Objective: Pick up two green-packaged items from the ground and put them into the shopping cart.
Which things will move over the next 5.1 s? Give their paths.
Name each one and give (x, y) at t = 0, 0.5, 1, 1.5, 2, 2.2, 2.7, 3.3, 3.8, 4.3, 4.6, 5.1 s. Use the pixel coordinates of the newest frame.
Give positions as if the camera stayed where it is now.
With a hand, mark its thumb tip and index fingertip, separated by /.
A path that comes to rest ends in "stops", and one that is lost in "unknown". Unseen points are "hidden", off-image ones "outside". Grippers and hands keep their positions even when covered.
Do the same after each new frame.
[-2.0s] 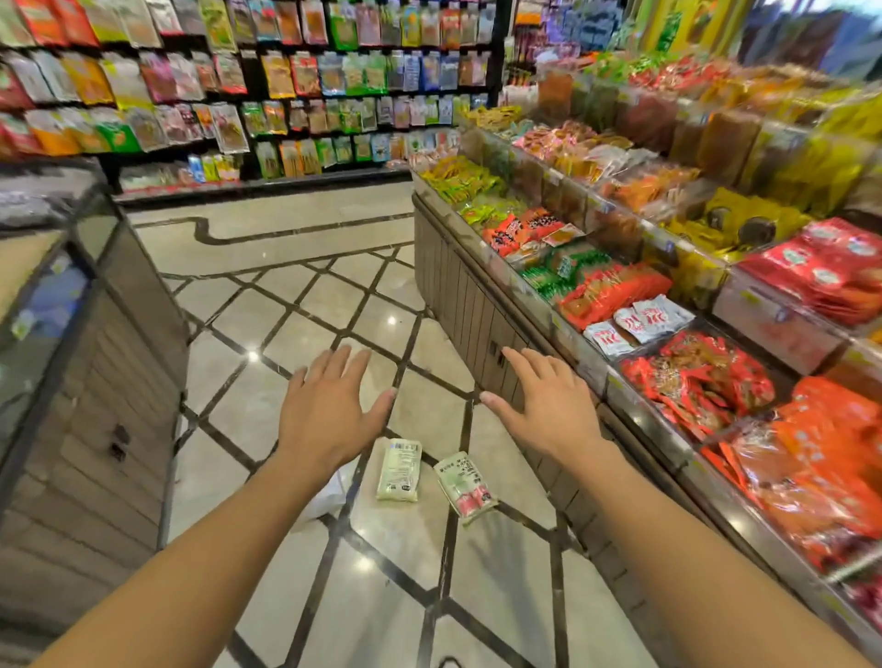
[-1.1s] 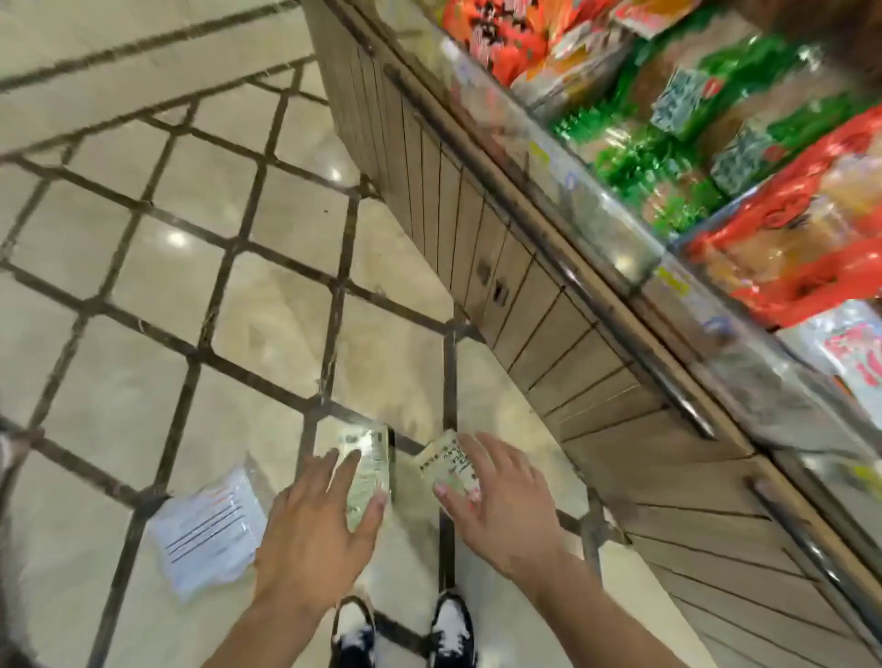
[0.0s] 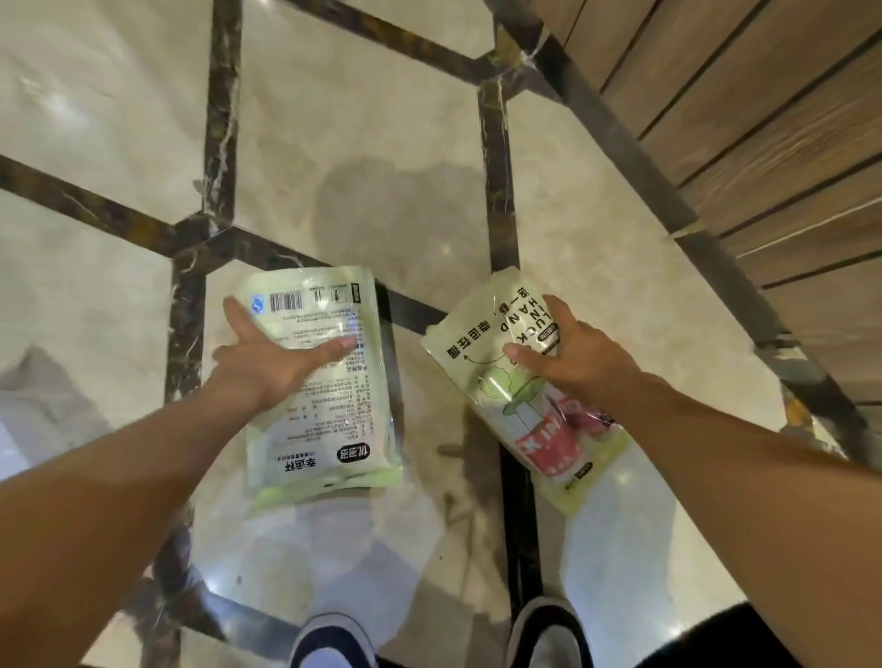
green cup pack with barcode and text: (320, 386) (337, 376) (353, 367) hidden hidden hidden hidden hidden hidden hidden hidden hidden
green cup pack with red cup picture: (526, 388) (489, 367) (505, 348) outside hidden hidden hidden hidden hidden hidden hidden hidden
left hand: (368, 340)/(235, 295) (368, 347)/(310, 330) (388, 324)/(319, 303) unknown
right hand: (499, 342)/(535, 302) (467, 308)/(511, 274) (499, 295)/(546, 258) unknown

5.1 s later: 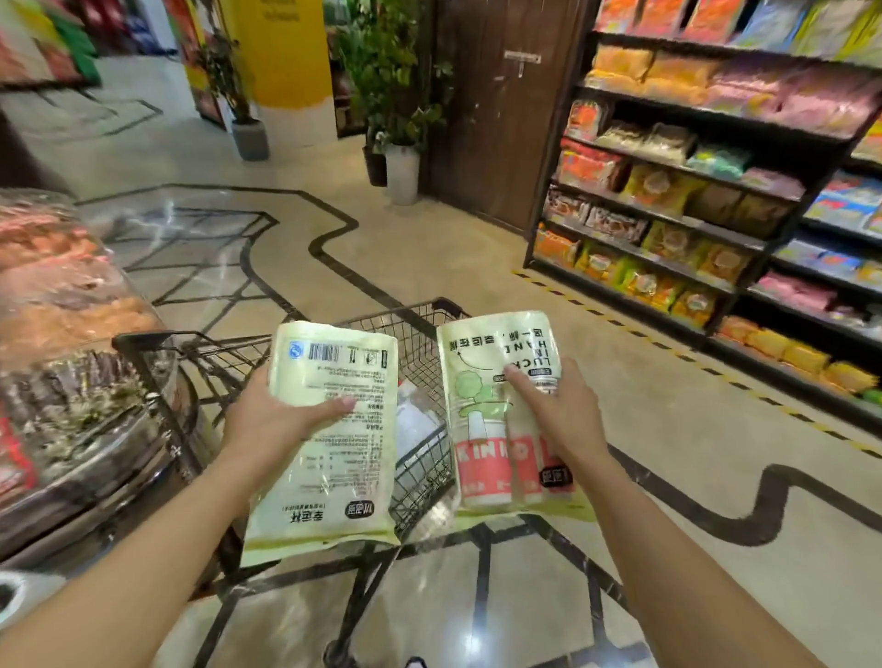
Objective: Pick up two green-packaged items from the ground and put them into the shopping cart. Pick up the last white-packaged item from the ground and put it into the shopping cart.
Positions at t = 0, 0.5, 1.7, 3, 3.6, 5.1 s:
green cup pack with barcode and text: (328, 441) (312, 388) (329, 405) hidden hidden hidden
green cup pack with red cup picture: (507, 416) (420, 345) (369, 373) hidden hidden hidden
left hand: (358, 407)/(323, 377) (325, 355)/(293, 359) (325, 392)/(285, 408) unknown
right hand: (505, 367)/(535, 363) (406, 314)/(424, 315) (357, 354)/(373, 339) unknown

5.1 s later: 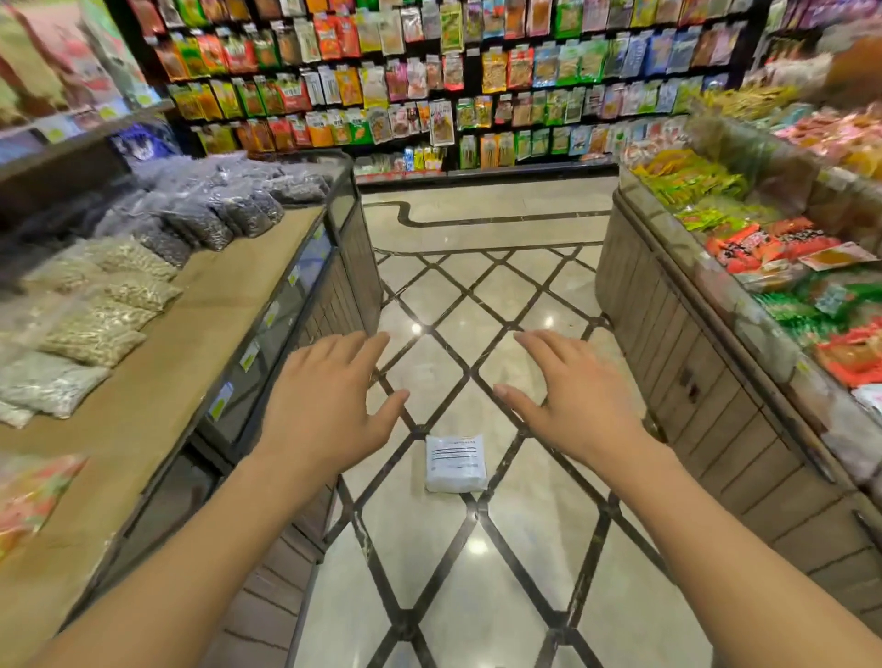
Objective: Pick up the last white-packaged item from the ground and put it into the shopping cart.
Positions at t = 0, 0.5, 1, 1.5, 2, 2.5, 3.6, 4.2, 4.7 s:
white plastic package with black stripes: (455, 463) (455, 463) (455, 463) (455, 463) (456, 464) (455, 464) (453, 428) (515, 250) (663, 206)
left hand: (403, 391)/(378, 347) (373, 314)/(358, 302) (393, 340)/(387, 333) (437, 442)/(431, 436) (443, 449)/(430, 434) (444, 449)/(429, 437) (443, 409)/(422, 406) (501, 217)/(482, 224) (650, 162)/(644, 152)
right hand: (496, 382)/(520, 335) (422, 302)/(439, 279) (424, 330)/(439, 321) (453, 429)/(464, 419) (462, 451)/(478, 433) (461, 451)/(479, 439) (465, 415)/(486, 407) (530, 229)/(558, 222) (678, 166)/(814, 166)

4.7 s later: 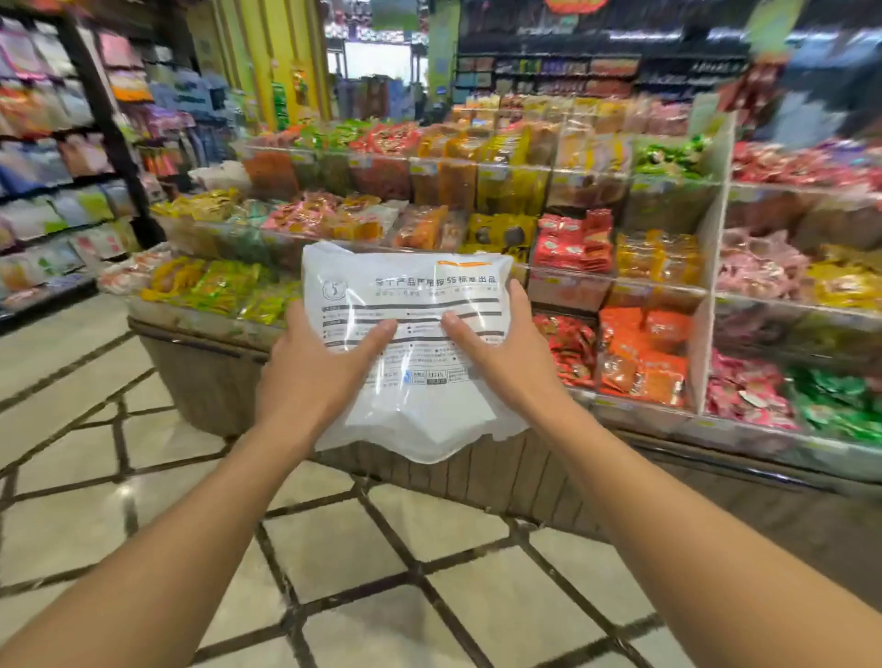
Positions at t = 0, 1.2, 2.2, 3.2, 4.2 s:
white plastic package with black stripes: (411, 347) hidden hidden outside outside

